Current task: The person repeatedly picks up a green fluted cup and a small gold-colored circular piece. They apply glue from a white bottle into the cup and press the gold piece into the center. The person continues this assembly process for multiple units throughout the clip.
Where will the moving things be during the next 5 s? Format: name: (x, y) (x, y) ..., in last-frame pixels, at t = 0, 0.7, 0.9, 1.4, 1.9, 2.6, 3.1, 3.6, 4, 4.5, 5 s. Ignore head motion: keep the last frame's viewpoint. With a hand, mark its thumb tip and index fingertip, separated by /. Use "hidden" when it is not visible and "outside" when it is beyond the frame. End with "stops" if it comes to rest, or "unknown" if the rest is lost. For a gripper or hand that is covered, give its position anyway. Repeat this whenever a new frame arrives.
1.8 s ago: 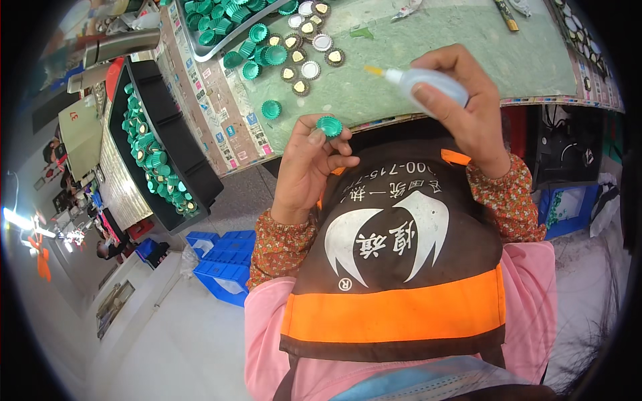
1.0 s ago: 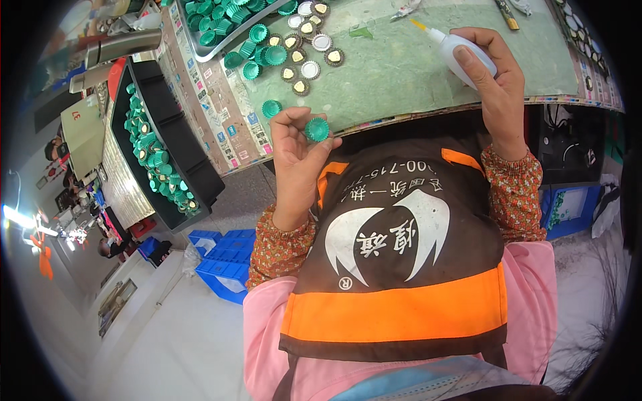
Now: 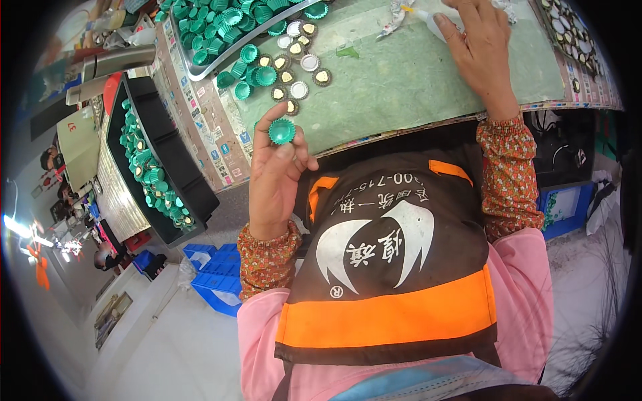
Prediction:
green fluted cup: (282, 131) (284, 133) (284, 135) (302, 132) (312, 135) (319, 144) (323, 148) (326, 149) (326, 152) (331, 152) (333, 154)
round brown and gold piece: (310, 62) (349, 81) (361, 87) (368, 85) (324, 138) (325, 147) (326, 149) (328, 150) (330, 153) (333, 155) (335, 158)
left hand: (282, 140)/(281, 105) (270, 143)/(280, 112) (269, 145)/(287, 116) (290, 146)/(301, 114) (306, 148)/(314, 118) (318, 157)/(321, 126) (323, 159)/(325, 130) (327, 160)/(329, 133) (327, 156)/(330, 136) (332, 159)/(328, 139) (333, 156)/(331, 142)
right hand: (446, 19)/(451, 7) (324, 74)/(321, 63) (382, 89)/(372, 82) (377, 94)/(377, 75) (341, 147)/(334, 125) (343, 160)/(337, 139) (343, 163)/(339, 145) (343, 170)/(341, 146) (340, 165)/(341, 148) (344, 155)/(350, 148) (345, 155)/(351, 147)

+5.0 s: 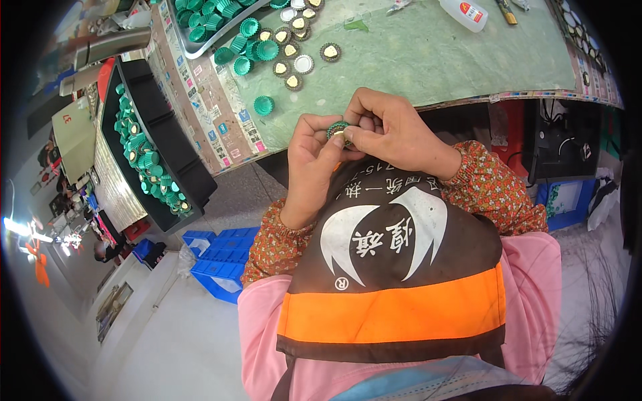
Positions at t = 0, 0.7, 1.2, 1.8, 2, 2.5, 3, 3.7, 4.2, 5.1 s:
white glue bottle: (463, 11) (463, 11) (465, 4) (368, 89) (366, 97) (407, 108) (383, 147) (384, 144) (435, 74) (456, 3)
green fluted cup: (263, 105) (263, 105) (262, 105) (346, 121) (353, 131) (310, 109) (322, 116) (331, 121) (320, 121) (274, 106)
left hand: (340, 135)/(337, 120) (137, 158)/(138, 131) (272, 105)/(260, 100) (334, 115)/(337, 100) (332, 122)/(343, 105) (299, 120)/(315, 86) (311, 127)/(322, 93) (319, 130)/(335, 107) (312, 130)/(317, 109) (279, 122)/(263, 88)
right hand: (353, 134)/(359, 125) (465, 8)/outside (460, 14)/outside (356, 111)/(352, 87) (356, 121)/(353, 93) (391, 127)/(392, 88) (369, 154)/(373, 128) (372, 149)/(373, 129) (418, 77)/(423, 57) outside

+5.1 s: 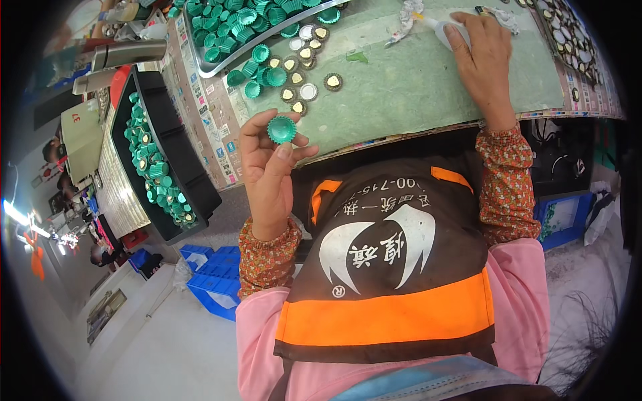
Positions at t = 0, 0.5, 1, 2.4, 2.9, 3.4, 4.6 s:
white glue bottle: (448, 34) (457, 35) (457, 35) (457, 35) (457, 35) (457, 35) (447, 51)
green fluted cup: (282, 129) (292, 130) (314, 137) (336, 147) (338, 151) (338, 154) hidden
green fluted cup: (236, 77) (236, 77) (236, 77) (236, 77) (236, 77) (236, 77) (251, 94)
round brown and gold piece: (333, 81) (333, 81) (328, 136) (335, 151) (338, 155) (339, 158) hidden
left hand: (285, 144)/(272, 112) (281, 140)/(291, 111) (305, 149)/(315, 121) (333, 151)/(334, 136) (335, 159)/(336, 141) (339, 158)/(335, 143) (248, 93)/(244, 88)
right hand: (452, 29)/(456, 15) (344, 91)/(338, 75) (344, 148)/(333, 124) (351, 157)/(348, 138) (345, 158)/(351, 150) (345, 156)/(352, 152) (430, 58)/(430, 36)

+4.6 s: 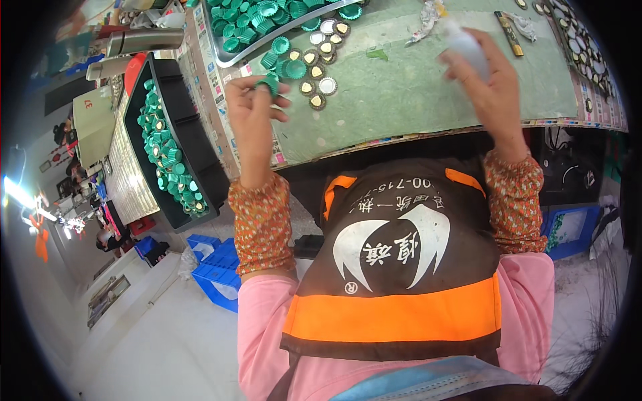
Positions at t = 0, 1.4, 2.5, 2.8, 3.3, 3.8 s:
white glue bottle: (466, 52) (408, 121) (399, 161) (403, 151) (415, 139) (396, 157)
green fluted cup: (268, 86) (336, 127) (350, 138) (352, 141) (340, 146) (344, 149)
left hand: (265, 85)/(261, 80) (321, 134)/(339, 108) (337, 138)/(355, 117) (333, 137)/(362, 132) (320, 136)/(345, 145) (330, 143)/(339, 145)
right hand: (449, 58)/(450, 36) (401, 135)/(397, 103) (387, 165)/(396, 150) (390, 155)/(399, 141) (401, 144)/(409, 129) (385, 164)/(391, 145)

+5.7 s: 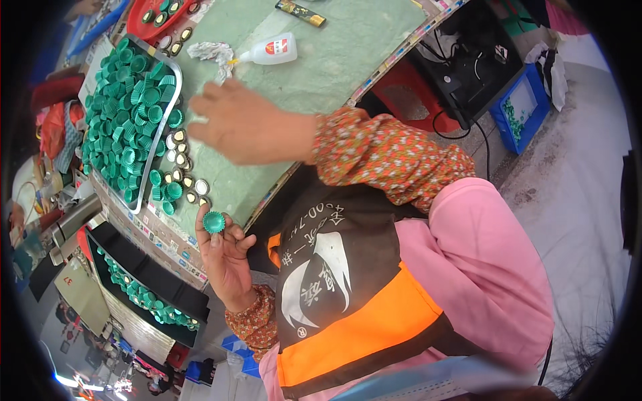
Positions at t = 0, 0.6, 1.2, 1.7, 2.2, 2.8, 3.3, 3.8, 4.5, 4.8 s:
green fluted cup: (214, 223) (215, 224) (218, 225) (218, 225) (222, 220) (231, 218) (233, 223) (238, 223) (248, 220) (250, 220)
round brown and gold piece: (182, 147) (182, 147) (195, 145) (209, 151) (222, 158) (226, 223) (235, 225) (239, 226) (248, 223) (251, 223)
round brown and gold piece: (179, 135) (179, 135) (185, 130) (191, 125) stops
left hand: (214, 235)/(204, 205) (214, 235)/(210, 207) (215, 237)/(215, 211) (215, 236)/(215, 211) (215, 233)/(217, 204) (223, 232)/(227, 201) (233, 230)/(233, 202) (242, 227)/(239, 204) (249, 223)/(243, 213) (251, 222)/(246, 213)
right hand: (213, 140)/(199, 131) (217, 135)/(206, 133) (207, 138)/(192, 138) (218, 146)/(206, 139) (237, 154)/(223, 145) (246, 221)/(225, 213) (252, 228)/(233, 217) (251, 230)/(241, 219) (254, 221)/(258, 213) (253, 215)/(260, 211)

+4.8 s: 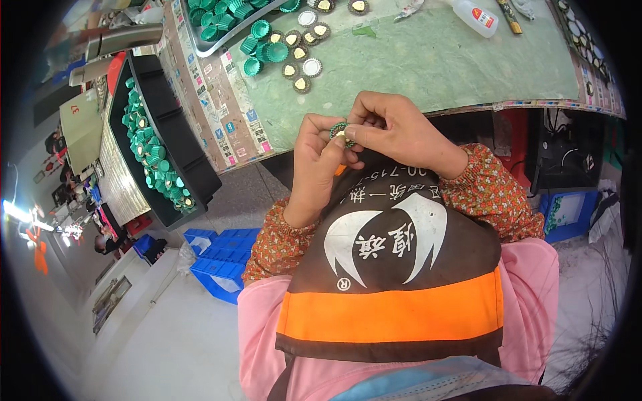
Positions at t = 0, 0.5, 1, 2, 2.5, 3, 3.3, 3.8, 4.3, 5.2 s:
white glue bottle: (475, 15) (475, 15) (468, 13) (383, 80) (374, 91) (399, 115) (398, 138) (390, 144) (396, 131) (384, 136)
green fluted cup: (342, 133) (234, 124) hidden hidden hidden hidden hidden hidden hidden hidden
green fluted cup: (252, 66) (252, 66) (252, 66) (352, 109) (353, 115) (329, 112) (331, 115) (336, 117) (332, 124) (325, 131)
round brown and gold piece: (344, 136) (232, 125) hidden hidden hidden hidden hidden hidden hidden hidden
left hand: (341, 135)/(340, 124) (227, 132)/(234, 115) (224, 82)/(221, 70) (358, 110)/(357, 91) (342, 125)/(351, 97) (312, 118)/(334, 90) (314, 122)/(335, 92) (321, 123)/(339, 96) (312, 124)/(340, 115) (325, 137)/(319, 121)
right hand: (352, 130)/(360, 131) (393, 74)/(392, 67) (466, 20)/outside (363, 98)/(365, 75) (365, 105)/(367, 79) (386, 127)/(385, 94) (385, 147)/(384, 120) (379, 148)/(381, 129) (381, 138)/(388, 118) (371, 145)/(378, 123)

